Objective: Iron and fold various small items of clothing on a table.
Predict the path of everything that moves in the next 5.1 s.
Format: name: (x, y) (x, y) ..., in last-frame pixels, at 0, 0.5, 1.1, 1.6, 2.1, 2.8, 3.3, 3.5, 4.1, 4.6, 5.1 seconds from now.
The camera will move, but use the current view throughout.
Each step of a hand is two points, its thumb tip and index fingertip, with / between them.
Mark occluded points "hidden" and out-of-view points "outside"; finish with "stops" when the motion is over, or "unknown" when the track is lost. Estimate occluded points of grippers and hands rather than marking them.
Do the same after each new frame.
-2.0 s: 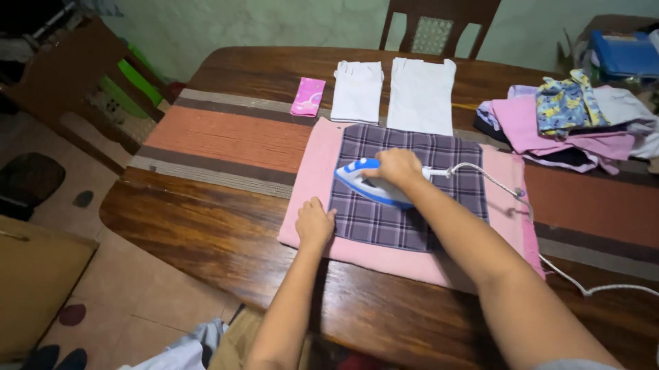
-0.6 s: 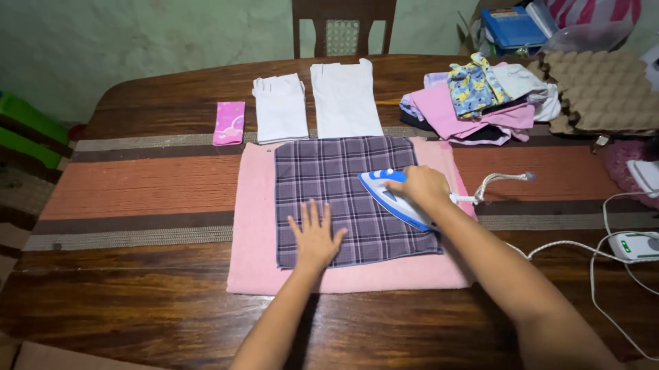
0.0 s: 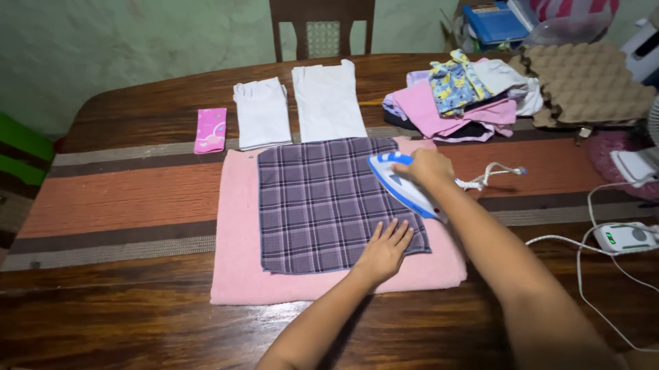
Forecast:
blue and white iron: (410, 186) (432, 203) (399, 190) (394, 171) (358, 176) (300, 173) (337, 171) (383, 167) (441, 180) (505, 157) (505, 162)
purple plaid handkerchief: (338, 206) (347, 212) (351, 216) (344, 222) (343, 221) (342, 225) (347, 218) stops
left hand: (401, 252)/(410, 229) (427, 277)/(424, 248) (277, 202)/(264, 205) (260, 199)/(256, 207) (254, 198)/(255, 207) (256, 198)/(256, 204) (259, 197)/(259, 203) (260, 197)/(261, 203) (271, 189)/(263, 192) (408, 169)/(404, 166) (439, 182)/(436, 178)
right hand: (394, 169)/(416, 168) (415, 187)/(439, 186) (383, 179)/(403, 169) (376, 163)/(402, 154) (343, 175)/(356, 162) (280, 171)/(296, 157) (318, 166)/(339, 155) (363, 160)/(386, 151) (435, 159)/(450, 166) (518, 164)/(521, 172) (498, 179)/(510, 179)

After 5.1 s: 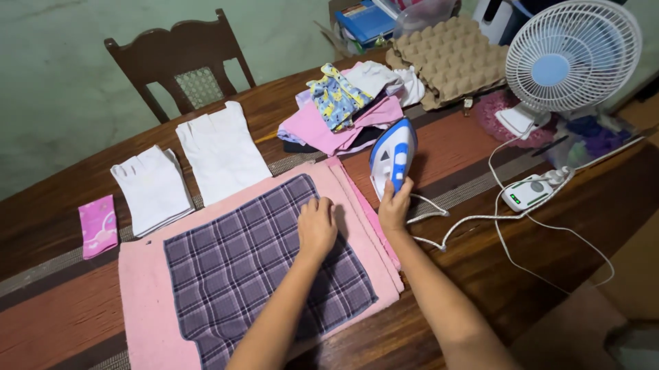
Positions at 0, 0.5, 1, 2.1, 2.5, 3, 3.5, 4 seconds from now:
blue and white iron: (393, 158) (391, 163) (373, 168) stops
purple plaid handkerchief: (263, 267) (263, 267) (263, 267) (264, 262) (252, 245) (253, 234) stops
left hand: (333, 208)/(330, 205) (313, 224)/(310, 222) (239, 308)/(235, 301) outside (171, 319)/(173, 315) (151, 256)/(155, 253) (154, 247)/(154, 251) (201, 232)/(195, 221)
right hand: (389, 180)/(400, 175) (375, 190)/(406, 177) (303, 292)/(307, 273) (352, 296)/(334, 292) (322, 227)/(324, 220) (296, 178)/(297, 175) (289, 173)/(294, 174) (259, 200)/(255, 192)

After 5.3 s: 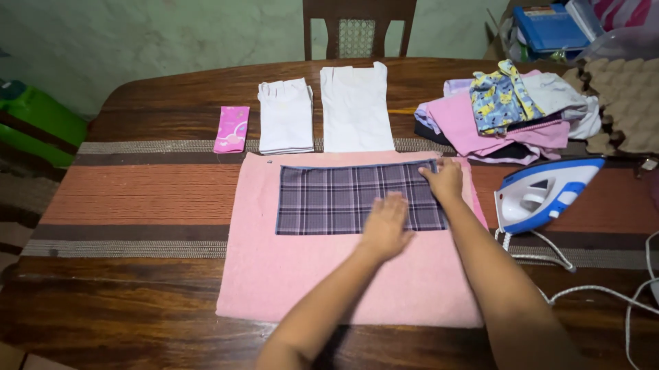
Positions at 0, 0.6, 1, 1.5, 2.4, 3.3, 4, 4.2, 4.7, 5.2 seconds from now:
purple plaid handkerchief: (360, 198) (352, 196) (324, 201) (324, 202) (317, 195) (322, 196) (327, 208) (332, 226) (335, 221) (335, 207)
left hand: (413, 234)/(403, 198) (430, 214)/(426, 200) (334, 211)/(316, 193) (291, 215)/(285, 217) (320, 191)/(316, 171) (279, 224)/(294, 205) (287, 238)/(295, 223) (299, 267)/(304, 245) (315, 253)/(321, 235) (301, 195)/(296, 194)
right hand: (422, 169)/(441, 157) (419, 157)/(426, 152) (329, 148)/(327, 153) (286, 161)/(292, 169) (321, 181)/(316, 167) (374, 217)/(353, 199) (371, 224)/(351, 215) (379, 250)/(359, 237) (380, 245)/(358, 237) (369, 198)/(375, 202)

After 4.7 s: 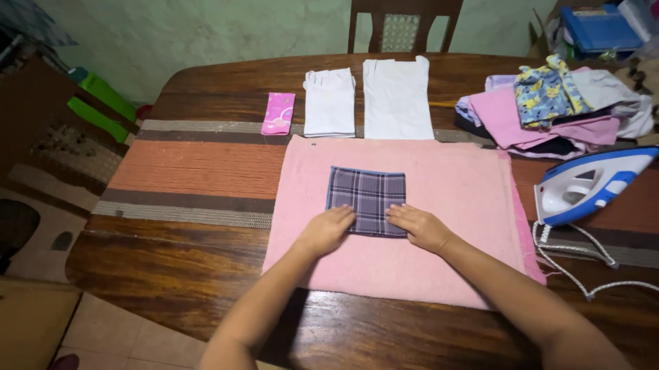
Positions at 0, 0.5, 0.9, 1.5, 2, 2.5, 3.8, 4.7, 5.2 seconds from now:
purple plaid handkerchief: (367, 201) (367, 189) (367, 186) (364, 181) (358, 187) (359, 186) (257, 168) (234, 132) (238, 119)
left hand: (346, 229)/(353, 213) (337, 175)/(331, 174) (339, 166)/(331, 172) (365, 187)/(365, 177) (350, 194)/(333, 170) (355, 198)/(358, 206) (247, 150)/(252, 141) (226, 114)/(228, 108) (235, 107)/(219, 88)
right hand: (409, 227)/(388, 217) (400, 183)/(406, 187) (398, 180)/(405, 184) (380, 177)/(371, 164) (367, 194)/(371, 168) (368, 193)/(373, 167) (262, 183)/(262, 174) (237, 154)/(247, 142) (233, 146)/(237, 134)

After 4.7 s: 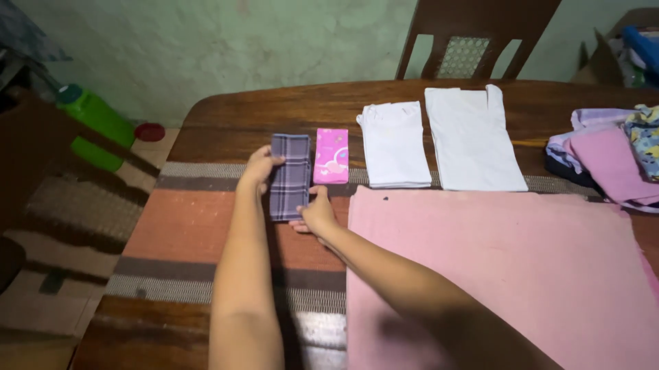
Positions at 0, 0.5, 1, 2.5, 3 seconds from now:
purple plaid handkerchief: (290, 177) (291, 158) (287, 148) (304, 149) (304, 149)
left hand: (283, 158)/(285, 149) (287, 144)/(269, 121) (305, 146)/(298, 132) outside (658, 199)/outside
right hand: (299, 207)/(309, 191) (290, 194)/(293, 178) (291, 206)/(298, 181) (635, 220)/(640, 209) (643, 214)/(653, 194)

